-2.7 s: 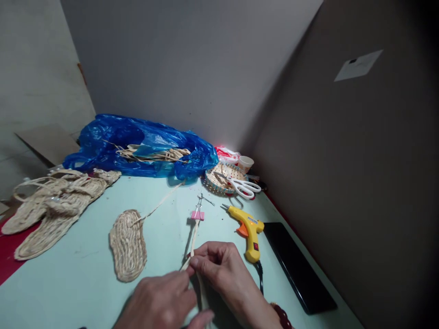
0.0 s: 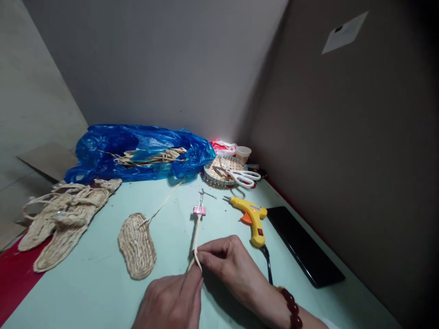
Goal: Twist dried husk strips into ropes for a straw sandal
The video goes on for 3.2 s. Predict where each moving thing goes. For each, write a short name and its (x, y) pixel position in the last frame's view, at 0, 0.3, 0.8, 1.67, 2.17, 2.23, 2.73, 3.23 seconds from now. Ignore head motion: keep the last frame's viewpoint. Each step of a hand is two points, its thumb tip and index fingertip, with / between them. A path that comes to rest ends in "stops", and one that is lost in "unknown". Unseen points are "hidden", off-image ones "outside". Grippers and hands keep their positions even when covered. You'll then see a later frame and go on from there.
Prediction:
right hand: (199, 258)/(210, 279) (196, 260)/(192, 272) (204, 262)/(200, 281) (192, 288)/(195, 305) (197, 259)/(198, 283) (197, 260)/(198, 284) (202, 264)/(211, 284) (198, 267)/(195, 281)

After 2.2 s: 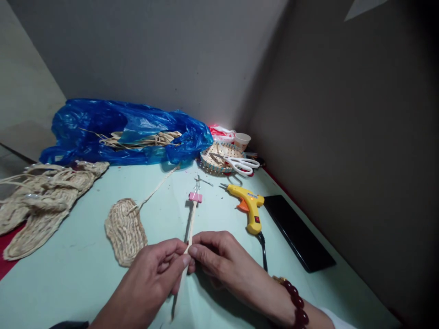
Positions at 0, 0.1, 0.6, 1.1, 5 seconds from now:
left hand: (195, 254)/(190, 273) (194, 255)/(188, 275) (190, 266)/(190, 292) (187, 268)/(187, 279) unknown
right hand: (191, 246)/(191, 270) (192, 247)/(192, 271) (197, 251)/(206, 271) (193, 255)/(188, 268) unknown

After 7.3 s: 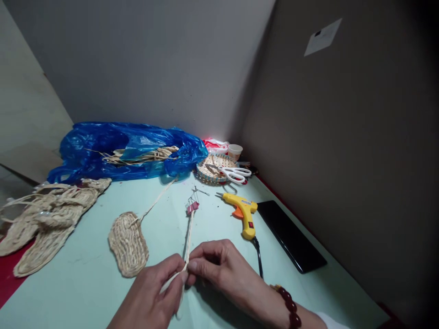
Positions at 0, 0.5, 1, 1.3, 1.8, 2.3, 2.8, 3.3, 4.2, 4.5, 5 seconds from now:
right hand: (190, 266)/(186, 280) (191, 267)/(183, 278) (187, 266)/(186, 272) (192, 269)/(181, 276) (193, 286)/(196, 300) (181, 313)/(188, 318) (181, 275)/(182, 290) (192, 273)/(192, 284) (184, 282)/(190, 281) (190, 280)/(188, 291) (192, 282)/(193, 295)

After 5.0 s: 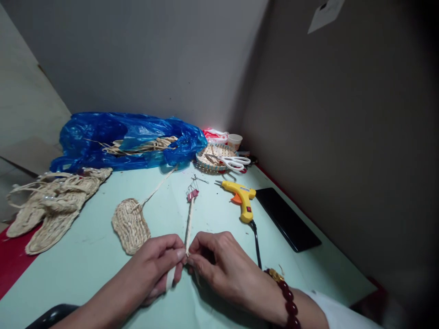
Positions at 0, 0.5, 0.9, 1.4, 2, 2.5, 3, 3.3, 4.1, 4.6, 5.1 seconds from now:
braided husk rope: (188, 230) (186, 231) (183, 235) (182, 241) (184, 238) (185, 234) (187, 236) (188, 238) (185, 240) stops
left hand: (190, 250)/(181, 267) (187, 257)/(180, 264) (186, 258)/(177, 269) (188, 259)/(183, 269) (180, 271)/(183, 283) (174, 296)/(194, 287) (198, 260)/(186, 267) (193, 252)/(178, 267) (192, 262)/(177, 274) (196, 268)/(181, 277) (184, 270)/(172, 292)
right hand: (192, 258)/(193, 269) (196, 256)/(191, 260) (189, 275)/(180, 280) (185, 261)/(184, 257) (191, 263)/(182, 270) (186, 268)/(180, 270) (192, 266)/(181, 266) (195, 269)/(183, 272) (194, 275)/(191, 285) (188, 271)/(189, 254) (191, 264)/(182, 270)

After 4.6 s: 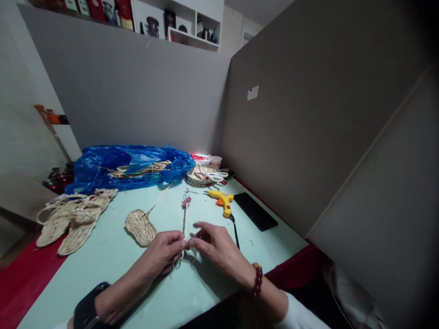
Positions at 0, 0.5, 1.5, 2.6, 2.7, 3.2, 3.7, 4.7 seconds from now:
left hand: (194, 239)/(184, 250) (186, 245)/(179, 260) (187, 256)/(189, 267) (189, 245)/(181, 254) (189, 247)/(180, 254) (188, 240)/(182, 253) (190, 245)/(183, 255) (183, 246)/(185, 261)
right hand: (189, 240)/(188, 236) (190, 240)/(184, 247) (189, 243)/(182, 247) (193, 247)/(187, 255) (192, 248)/(189, 254) (183, 259)/(181, 267) (181, 245)/(183, 258) (187, 248)/(182, 257)

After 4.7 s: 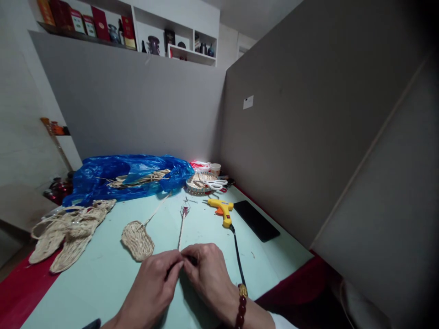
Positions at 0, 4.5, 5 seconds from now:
right hand: (185, 262)/(179, 272) (179, 202)/(185, 203) (181, 199)/(181, 204)

